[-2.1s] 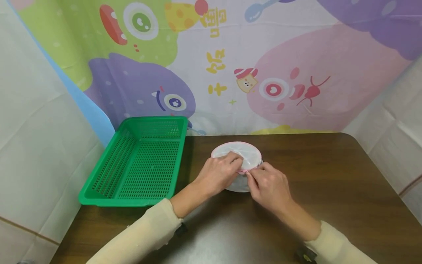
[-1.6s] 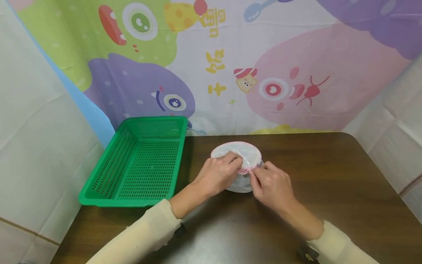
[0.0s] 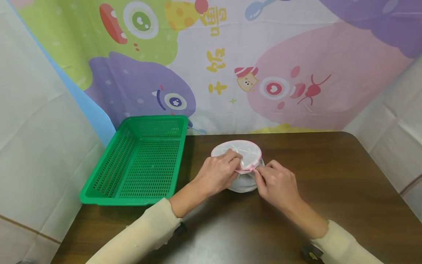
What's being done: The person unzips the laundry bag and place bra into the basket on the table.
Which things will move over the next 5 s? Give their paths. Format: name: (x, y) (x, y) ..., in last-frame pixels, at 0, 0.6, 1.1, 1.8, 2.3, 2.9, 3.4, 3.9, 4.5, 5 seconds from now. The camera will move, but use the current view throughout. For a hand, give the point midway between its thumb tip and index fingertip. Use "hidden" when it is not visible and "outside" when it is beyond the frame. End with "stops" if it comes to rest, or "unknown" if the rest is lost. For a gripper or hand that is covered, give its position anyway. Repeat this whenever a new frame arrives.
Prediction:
white mesh laundry bag with pink zipper: (240, 166) (241, 166) (243, 165) (246, 165) (248, 166) (247, 167) (247, 168) (247, 170) stops
left hand: (236, 167) (234, 166) (230, 162) (242, 171) (231, 165) (228, 164) (230, 168) (231, 171) stops
right hand: (255, 173) (256, 170) (265, 164) (257, 158) (259, 158) (253, 162) (250, 168) (250, 169) (253, 158) (263, 142)

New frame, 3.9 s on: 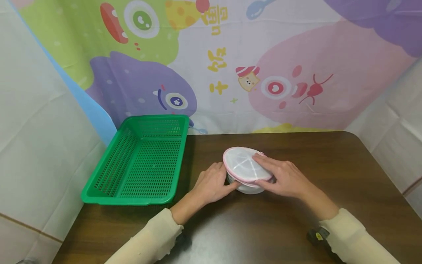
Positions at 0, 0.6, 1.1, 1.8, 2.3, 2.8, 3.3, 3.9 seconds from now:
left hand: (232, 171) (231, 172) (230, 173) (230, 173) (230, 174) (230, 173) (230, 167) (233, 157)
right hand: (251, 169) (254, 157) (265, 142) (270, 139) (272, 141) (277, 143) (277, 143) (274, 140)

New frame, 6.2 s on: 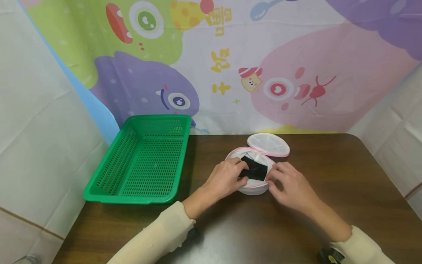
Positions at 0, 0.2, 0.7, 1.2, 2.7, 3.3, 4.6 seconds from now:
black bra: (253, 169) (254, 169) (254, 169) (254, 169) (255, 166) (252, 161) (251, 153)
left hand: (243, 171) (243, 172) (241, 172) (242, 170) (241, 166) (239, 163) (241, 154)

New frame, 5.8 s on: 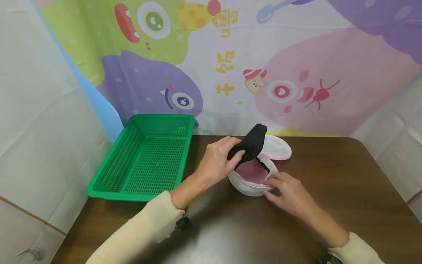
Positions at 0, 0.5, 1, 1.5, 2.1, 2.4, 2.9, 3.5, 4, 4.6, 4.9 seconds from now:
black bra: (249, 145) (245, 145) (238, 142) (226, 139) (213, 136) (204, 133) (190, 130) (178, 126) (175, 123) (170, 124) (168, 124)
left hand: (240, 147) (235, 147) (228, 145) (216, 143) (204, 140) (196, 137) (184, 133) (174, 128) (169, 128) (165, 133) (162, 133)

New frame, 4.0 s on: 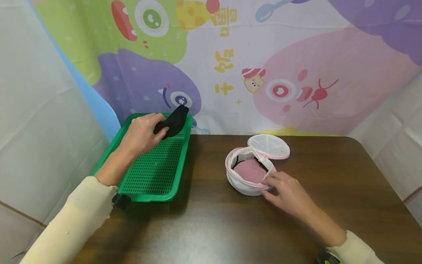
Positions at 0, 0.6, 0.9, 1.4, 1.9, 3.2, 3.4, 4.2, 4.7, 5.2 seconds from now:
black bra: (173, 122) (169, 123) (166, 123) (166, 132) (168, 138) (165, 144) stops
left hand: (167, 127) (163, 133) (160, 132) (159, 137) (161, 142) (166, 153) (167, 152) (174, 137) (174, 130) (175, 127)

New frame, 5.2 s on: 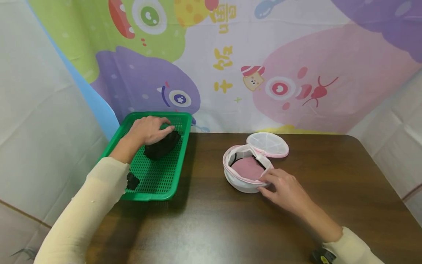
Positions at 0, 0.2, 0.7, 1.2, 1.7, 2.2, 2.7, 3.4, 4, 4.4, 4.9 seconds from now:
left hand: (174, 125) (174, 125) (182, 126) (196, 131) (207, 138) (218, 142) (230, 148) (234, 161) (234, 168) (232, 172) (233, 181)

